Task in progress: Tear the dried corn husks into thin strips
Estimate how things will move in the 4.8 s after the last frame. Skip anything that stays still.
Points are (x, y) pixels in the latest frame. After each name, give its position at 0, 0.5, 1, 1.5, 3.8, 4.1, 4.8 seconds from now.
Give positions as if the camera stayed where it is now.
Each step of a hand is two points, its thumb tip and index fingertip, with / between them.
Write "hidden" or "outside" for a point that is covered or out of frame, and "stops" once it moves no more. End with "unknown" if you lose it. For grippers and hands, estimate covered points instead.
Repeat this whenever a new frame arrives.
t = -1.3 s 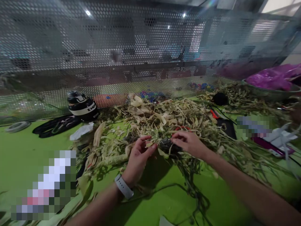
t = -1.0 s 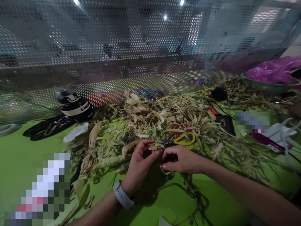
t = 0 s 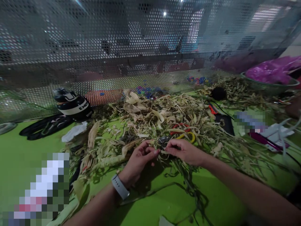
left hand: (160, 151)/(156, 144) (155, 147)/(150, 139) (120, 131)/(111, 123) (158, 151)/(150, 145) (196, 156)/(196, 134) (209, 173)/(200, 142) (191, 157)/(192, 134)
right hand: (165, 150)/(168, 154) (174, 159)/(179, 161) (158, 171)/(158, 168) (156, 142)/(154, 149) unknown

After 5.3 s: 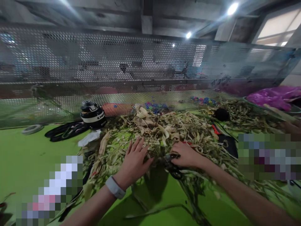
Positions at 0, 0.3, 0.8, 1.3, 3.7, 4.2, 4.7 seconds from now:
corn husk cluster with stem: (142, 115) (142, 115) (145, 111) hidden (155, 112) stops
left hand: (151, 158)/(149, 146) (152, 161)/(151, 150) (150, 145)/(148, 136) unknown
right hand: (172, 159)/(171, 156) (163, 125)/(162, 126) (156, 128)/(154, 121) (159, 137)/(160, 134) (165, 136)/(162, 132) (162, 131)/(163, 125) (149, 130)/(151, 125)

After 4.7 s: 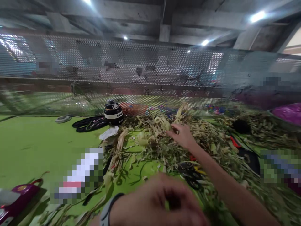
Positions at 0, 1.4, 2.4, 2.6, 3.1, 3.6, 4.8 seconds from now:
corn husk cluster with stem: (179, 116) (179, 116) (179, 116) (180, 115) (174, 112) (171, 130) (175, 149)
crumpled pale corn husk bunch: (163, 124) (169, 144) (182, 135) (182, 135) (182, 135) hidden hidden
left hand: (195, 195)/(198, 201) (160, 145)/(161, 148) (159, 141)/(158, 148) (162, 144)/(159, 152) (163, 145)/(160, 152) (162, 145)/(163, 135) (174, 162)/(174, 159)
right hand: (166, 133)/(168, 129) (176, 144)/(174, 153) (175, 126)/(174, 125) (178, 116)/(178, 116) (174, 107)/(173, 108) (172, 136)/(170, 139) (175, 146)/(177, 151)

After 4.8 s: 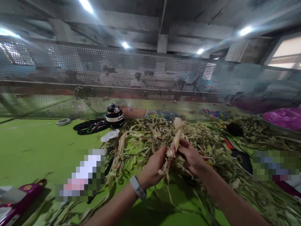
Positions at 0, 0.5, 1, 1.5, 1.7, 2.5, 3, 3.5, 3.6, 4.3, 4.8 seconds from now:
corn husk cluster with stem: (174, 143) (160, 160) (156, 153) (173, 122) (173, 121) hidden hidden hidden hidden hidden hidden
long dried corn husk leaf: hidden (161, 158) (164, 209) (163, 200) (177, 162) (174, 171) (175, 175) (169, 171) (168, 173) (171, 175) (174, 175)
left hand: (173, 160)/(173, 157) (172, 160)/(176, 146) (160, 141)/(161, 135) (163, 122)/(172, 109) (167, 121)/(169, 117) (178, 172)/(170, 179) (175, 181)/(171, 183) (170, 170)/(167, 175) (170, 172)/(166, 177) (175, 174)/(172, 176) (177, 175)/(174, 178)
right hand: (174, 144)/(175, 149) (169, 157)/(169, 161) (167, 181)/(166, 189) (170, 207)/(175, 210) (177, 160)/(175, 164) (175, 163)/(171, 161) (180, 156)/(173, 160) (185, 168)/(177, 164) (189, 182)/(181, 179) (183, 157)/(186, 161) (176, 164)/(175, 162)

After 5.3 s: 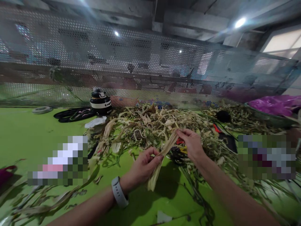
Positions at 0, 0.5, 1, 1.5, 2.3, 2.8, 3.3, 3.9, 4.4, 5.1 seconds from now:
long dried corn husk leaf: (161, 157) (156, 149) (157, 156) (153, 155) (148, 153) (152, 153) (154, 153) (154, 152) (153, 162) (183, 158)
left hand: (165, 157)/(160, 160) (159, 147)/(154, 151) (158, 148)/(156, 150) (155, 143)/(154, 149) (150, 141)/(150, 146) (154, 143)/(154, 147) (156, 146)/(149, 153) (155, 145)/(152, 151) (157, 148)/(155, 157) (129, 126)/(131, 128)
right hand: (175, 130)/(177, 130) (168, 138)/(169, 145) (155, 157)/(159, 160) (155, 155)/(160, 159) (162, 141)/(164, 148) (157, 150)/(159, 154) (159, 147)/(161, 151) (154, 154)/(159, 156) (155, 154)/(154, 157) (174, 140)/(178, 144)

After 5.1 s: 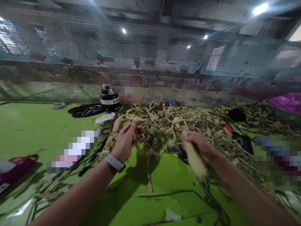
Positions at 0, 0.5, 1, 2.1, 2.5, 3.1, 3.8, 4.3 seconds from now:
long dried corn husk leaf: (193, 157) (157, 166) (163, 159) (164, 155) (164, 158) (165, 161) (165, 165) (193, 157)
left hand: (137, 122)/(139, 125) (164, 140)/(165, 140) (166, 146)/(165, 148) (164, 155)/(166, 159) (166, 159)/(169, 163) (166, 161)/(170, 166) (159, 163)/(158, 168) (164, 153)/(161, 159)
right hand: (183, 138)/(188, 143) (157, 157)/(159, 160) (163, 154)/(161, 157) (164, 151)/(167, 158) (164, 160)/(160, 162) (165, 164)/(165, 169) (169, 197)/(173, 208) (181, 174)/(179, 177)

